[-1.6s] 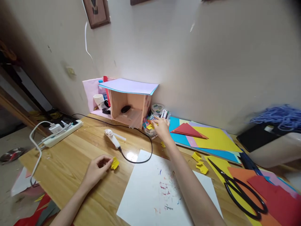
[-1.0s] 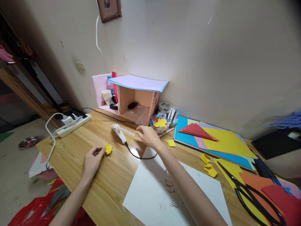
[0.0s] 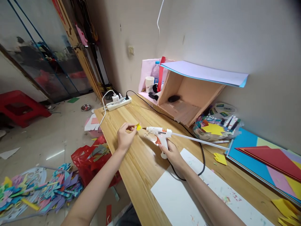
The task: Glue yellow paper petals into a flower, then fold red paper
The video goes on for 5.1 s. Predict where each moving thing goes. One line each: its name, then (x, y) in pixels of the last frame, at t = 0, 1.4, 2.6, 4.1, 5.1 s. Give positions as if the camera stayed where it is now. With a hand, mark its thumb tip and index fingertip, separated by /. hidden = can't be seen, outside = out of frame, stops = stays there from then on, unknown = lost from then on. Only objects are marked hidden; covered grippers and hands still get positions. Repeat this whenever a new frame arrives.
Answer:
white hot glue gun: (160, 134) (159, 137) (159, 135) (153, 117) (153, 117)
folded yellow paper petal: (139, 127) (141, 129) (142, 130) (146, 132) (147, 135)
left hand: (136, 127)/(136, 126) (138, 128)/(138, 128) (140, 129)/(139, 129) (145, 134)/(144, 133) (147, 136)/(145, 135)
right hand: (160, 144)/(157, 140) (159, 145)/(156, 143) (159, 143)/(156, 141) (148, 136)/(146, 135) (148, 136)/(148, 139)

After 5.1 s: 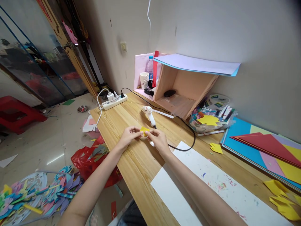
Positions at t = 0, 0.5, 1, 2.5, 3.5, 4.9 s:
folded yellow paper petal: (144, 131) (144, 132) (144, 134) (144, 134) (229, 153) hidden
folded yellow paper petal: (276, 187) (276, 187) (276, 187) (276, 187) hidden outside
left hand: (144, 133)/(142, 132) (144, 130)/(144, 132) (144, 132)/(144, 133) (146, 135)/(144, 137) (190, 159)/(190, 161) (272, 176)/(268, 172)
right hand: (145, 132)/(146, 135) (147, 131)/(147, 133) (146, 132)/(147, 134) (146, 133)/(146, 135) (242, 154)/(238, 155) outside

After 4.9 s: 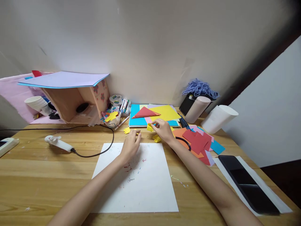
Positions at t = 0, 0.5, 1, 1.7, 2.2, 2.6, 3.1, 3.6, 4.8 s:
white hot glue gun: (57, 143) (57, 143) (56, 147) (66, 155) (66, 156) (65, 157) (65, 156) (65, 155) (59, 148)
folded yellow paper petal: (150, 128) (91, 157) (23, 180) (22, 180) (20, 182) (20, 182) (19, 182) (14, 183) (19, 176)
left hand: (141, 134)/(142, 132) (100, 150)/(102, 150) (43, 170)/(45, 170) (43, 175)/(44, 173) (42, 173)/(44, 173) (42, 173)/(44, 173) (40, 173)/(43, 173) (37, 173)/(40, 173) (45, 171)/(49, 164)
right hand: (152, 125)/(151, 126) (108, 140)/(107, 139) (60, 157)/(64, 148) (67, 162)/(73, 163) (69, 164)/(73, 165) (69, 164)/(74, 166) (69, 164)/(74, 164) (70, 163)/(73, 163) (50, 171)/(56, 170)

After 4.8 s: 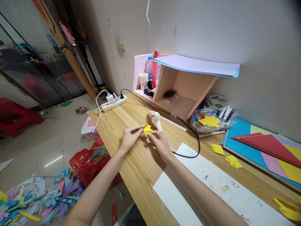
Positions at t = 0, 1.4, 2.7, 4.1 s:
white hot glue gun: (156, 119) (156, 119) (155, 119) (155, 133)
folded yellow paper petal: (148, 129) (147, 133) (136, 124) (136, 125)
left hand: (144, 130)/(145, 126) (147, 133)/(145, 134) (133, 125)/(133, 125) (134, 126)/(133, 126)
right hand: (148, 133)/(148, 134) (150, 136)/(149, 139) (152, 125)/(156, 121) (152, 139)/(152, 143)

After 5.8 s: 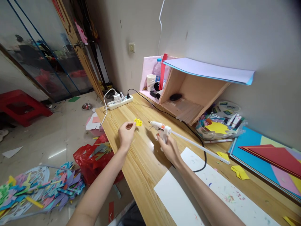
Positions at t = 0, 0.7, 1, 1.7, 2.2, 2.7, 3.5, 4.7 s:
white hot glue gun: (162, 130) (162, 120) stops
folded yellow paper petal: (138, 122) (142, 124) (150, 130) (152, 133) stops
left hand: (136, 123)/(135, 124) (141, 124)/(140, 125) (148, 131)/(149, 131) (151, 134)/(151, 135) stops
right hand: (159, 136)/(158, 138) (166, 130)/(167, 127) (157, 135)/(153, 136) (154, 137)/(152, 138) (154, 137)/(153, 139) (154, 137)/(154, 140) (154, 137)/(154, 140) (153, 137)/(155, 143)

